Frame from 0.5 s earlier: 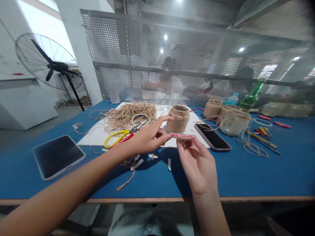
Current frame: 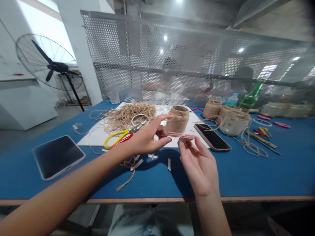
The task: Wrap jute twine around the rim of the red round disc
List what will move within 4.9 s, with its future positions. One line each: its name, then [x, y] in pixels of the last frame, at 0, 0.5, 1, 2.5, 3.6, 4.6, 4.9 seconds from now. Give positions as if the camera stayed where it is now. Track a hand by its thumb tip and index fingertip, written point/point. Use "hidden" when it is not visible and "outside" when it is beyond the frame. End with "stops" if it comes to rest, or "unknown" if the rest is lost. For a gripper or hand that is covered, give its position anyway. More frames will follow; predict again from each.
red and white round disc with twine rim: [182, 136] [178, 137] [180, 140] [183, 138] [185, 136] [188, 139] [189, 139]
left hand: [169, 140]/[173, 119] [165, 138]/[171, 123] [170, 143]/[178, 132] [169, 142]/[171, 139] [168, 136]/[169, 134] [171, 139]/[173, 134] [172, 142]/[173, 139]
right hand: [195, 137]/[195, 134] [193, 140]/[193, 138] [192, 138]/[188, 138] [191, 140]/[191, 137] [199, 139]/[200, 137] [203, 142]/[201, 139] [204, 138]/[195, 137]

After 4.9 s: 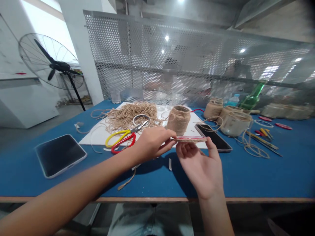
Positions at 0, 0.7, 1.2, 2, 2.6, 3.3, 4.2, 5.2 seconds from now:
left hand: [174, 142]/[175, 139] [177, 146]/[175, 142] [175, 143]/[174, 141] [174, 145]/[177, 143] [173, 143]/[177, 140] [179, 150]/[187, 146] [172, 145]/[180, 138] [173, 145]/[183, 141]
right hand: [205, 138]/[196, 138] [193, 144]/[193, 134] [199, 142]/[197, 134] [205, 141]/[199, 133] [200, 141]/[196, 132] [192, 142]/[189, 133] [197, 142]/[193, 133] [202, 142]/[199, 135]

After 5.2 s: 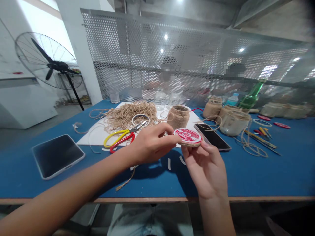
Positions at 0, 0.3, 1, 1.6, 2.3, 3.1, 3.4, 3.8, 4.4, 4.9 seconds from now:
red and white round disc with twine rim: [188, 137] [183, 138] [186, 137] [190, 137] [185, 139] [185, 137] [187, 136] [186, 138] [184, 139] [180, 140]
left hand: [172, 144]/[181, 141] [170, 146]/[180, 145] [175, 151]/[185, 147] [170, 143]/[178, 143] [170, 146]/[178, 144] [171, 150]/[181, 145] [170, 147]/[178, 143] [169, 143]/[176, 142] [171, 146]/[176, 142] [173, 151]/[180, 150]
right hand: [201, 141]/[198, 134] [198, 142]/[193, 134] [192, 144]/[189, 131] [206, 141]/[201, 134] [200, 139]/[193, 135] [194, 143]/[188, 133] [199, 142]/[191, 135] [201, 142]/[192, 136] [199, 142]/[191, 136] [187, 145]/[180, 139]

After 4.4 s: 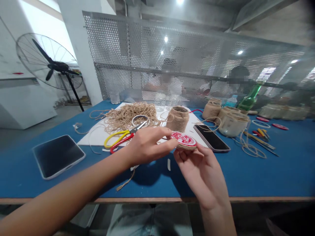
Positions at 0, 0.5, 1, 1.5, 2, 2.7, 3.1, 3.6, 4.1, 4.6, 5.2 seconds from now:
left hand: [170, 147]/[175, 143] [173, 152]/[179, 151] [173, 152]/[178, 150] [174, 153]/[178, 150] [171, 149]/[176, 146] [169, 145]/[174, 143] [173, 154]/[176, 146] [173, 153]/[177, 150] [174, 154]/[177, 148] [171, 146]/[175, 142] [170, 144]/[176, 140]
right hand: [198, 143]/[190, 137] [186, 146]/[179, 140] [185, 147]/[178, 143] [183, 147]/[181, 146] [191, 146]/[185, 143] [194, 145]/[185, 139] [193, 145]/[185, 141] [190, 146]/[181, 140] [185, 147]/[181, 142] [194, 145]/[188, 140] [195, 144]/[191, 143]

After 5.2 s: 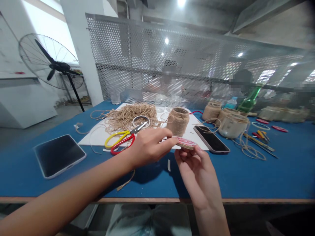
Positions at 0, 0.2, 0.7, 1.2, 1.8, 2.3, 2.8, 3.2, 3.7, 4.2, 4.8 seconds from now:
left hand: [171, 145]/[177, 141] [174, 150]/[178, 142] [173, 149]/[177, 145] [174, 150]/[179, 147] [169, 147]/[176, 141] [166, 143]/[174, 144] [171, 148]/[176, 145] [173, 152]/[178, 148] [179, 152]/[179, 152] stops
right hand: [195, 145]/[191, 144] [195, 145]/[191, 143] [193, 146]/[183, 143] [187, 148]/[182, 144] [195, 147]/[189, 150] [194, 149]/[189, 151] [195, 148]/[188, 146] [189, 149]/[181, 147] [185, 151]/[183, 157] [186, 150]/[186, 157] [189, 150]/[184, 153]

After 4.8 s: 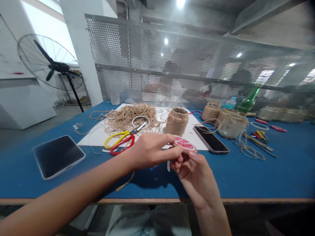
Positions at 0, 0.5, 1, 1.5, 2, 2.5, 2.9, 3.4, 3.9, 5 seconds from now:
left hand: [177, 152]/[179, 151] [178, 153]/[178, 149] [176, 155]/[179, 152] [176, 157]/[182, 149] [174, 153]/[183, 144] [172, 149]/[184, 145] [173, 149]/[185, 144] [173, 148]/[184, 144] [175, 147]/[184, 141] [176, 148]/[180, 145]
right hand: [188, 150]/[183, 153] [186, 150]/[183, 152] [185, 152]/[184, 156] [183, 151]/[181, 154] [191, 147]/[191, 137] [191, 146]/[188, 139] [190, 143]/[187, 140] [190, 142]/[187, 138] [191, 142]/[188, 136] [192, 142]/[189, 134]

